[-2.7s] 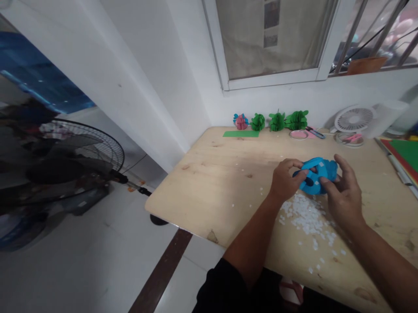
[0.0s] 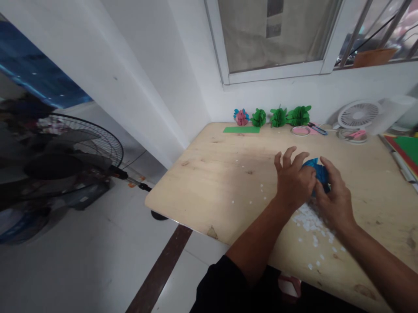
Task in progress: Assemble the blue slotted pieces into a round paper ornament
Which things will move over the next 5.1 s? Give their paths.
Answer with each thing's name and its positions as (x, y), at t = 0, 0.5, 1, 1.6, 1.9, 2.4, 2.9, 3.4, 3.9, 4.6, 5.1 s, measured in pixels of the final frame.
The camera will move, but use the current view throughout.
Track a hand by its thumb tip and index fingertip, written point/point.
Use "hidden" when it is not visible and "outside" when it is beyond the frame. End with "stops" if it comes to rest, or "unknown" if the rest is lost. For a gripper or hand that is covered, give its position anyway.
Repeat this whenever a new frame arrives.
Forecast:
blue slotted paper ornament: (317, 174) (317, 174) (322, 173) (320, 172) (320, 172) (319, 174) (330, 170) stops
left hand: (314, 173)/(314, 178) (309, 171)/(310, 173) (318, 172)/(315, 170) (314, 171)/(315, 172) (313, 171)/(314, 172) (308, 168)/(309, 171) (326, 180)/(319, 183) (326, 181)/(325, 178) (326, 181)/(327, 179) (328, 180)/(325, 181) (325, 181)/(323, 182)
right hand: (313, 180)/(319, 158) (313, 178)/(325, 156) stops

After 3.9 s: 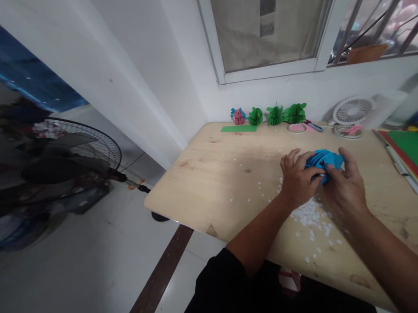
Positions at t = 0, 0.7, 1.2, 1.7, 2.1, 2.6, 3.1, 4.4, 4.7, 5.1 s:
left hand: (322, 177)/(323, 174) (323, 175)/(321, 176) (321, 176)/(318, 177) (321, 175)/(319, 174) (322, 175)/(317, 174) (322, 176)/(317, 175) (319, 178)/(317, 178) (318, 179)/(311, 176) (313, 175)/(311, 175) (309, 171)/(309, 175)

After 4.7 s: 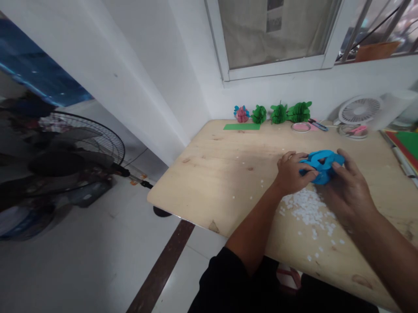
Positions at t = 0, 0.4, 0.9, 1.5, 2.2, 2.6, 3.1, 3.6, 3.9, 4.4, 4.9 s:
left hand: (317, 174)/(314, 175) (313, 171)/(313, 174) (310, 165)/(310, 171) (317, 170)/(311, 172) (312, 167)/(311, 174) (312, 171)/(309, 174) (310, 173)/(306, 173) (306, 175)/(304, 174) (305, 175)/(303, 175) (312, 176)/(308, 175) (317, 174)/(308, 172)
right hand: (331, 164)/(339, 151) (329, 165)/(339, 150) (328, 166)/(338, 150) (328, 166)/(337, 151) (326, 166)/(335, 150) (324, 167)/(333, 150) (322, 168)/(331, 149) stops

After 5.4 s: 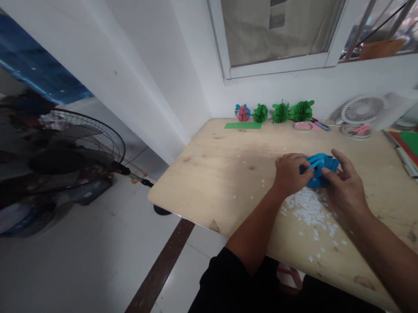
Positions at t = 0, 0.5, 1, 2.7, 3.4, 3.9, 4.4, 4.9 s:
blue slotted paper ornament: (320, 170) (319, 170) (320, 170) (320, 171) (332, 166) stops
left hand: (311, 171)/(311, 170) (309, 167)/(309, 160) (312, 166)/(313, 167) (312, 164)/(314, 167) (322, 174)/(321, 175) (327, 176)/(325, 175) (326, 176)/(324, 178) (328, 176)/(325, 179)
right hand: (318, 169)/(331, 150) (318, 170)/(331, 150) (315, 170)/(329, 150) (315, 170)/(329, 149) (332, 165)/(350, 147) (334, 165)/(348, 151) (331, 167)/(345, 153) (332, 168)/(347, 155)

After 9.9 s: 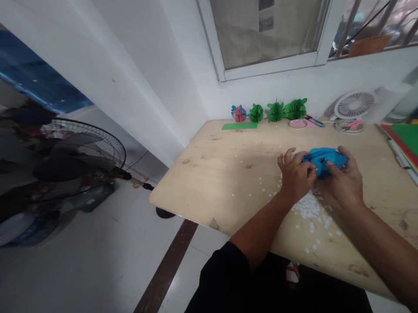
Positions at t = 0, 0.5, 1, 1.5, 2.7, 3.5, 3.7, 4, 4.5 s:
blue slotted paper ornament: (325, 163) (326, 161) (322, 159) (318, 161) (317, 163) stops
left hand: (314, 169)/(313, 171) (316, 170)/(311, 174) (318, 171)/(310, 169) (316, 169)/(310, 167) (308, 167)/(307, 166) (307, 163)/(305, 163) (309, 165)/(307, 162) (310, 167)/(308, 167) (308, 166)/(307, 168)
right hand: (323, 163)/(338, 149) (326, 161)/(343, 147) (321, 157)/(337, 143) (317, 159)/(328, 143) unknown

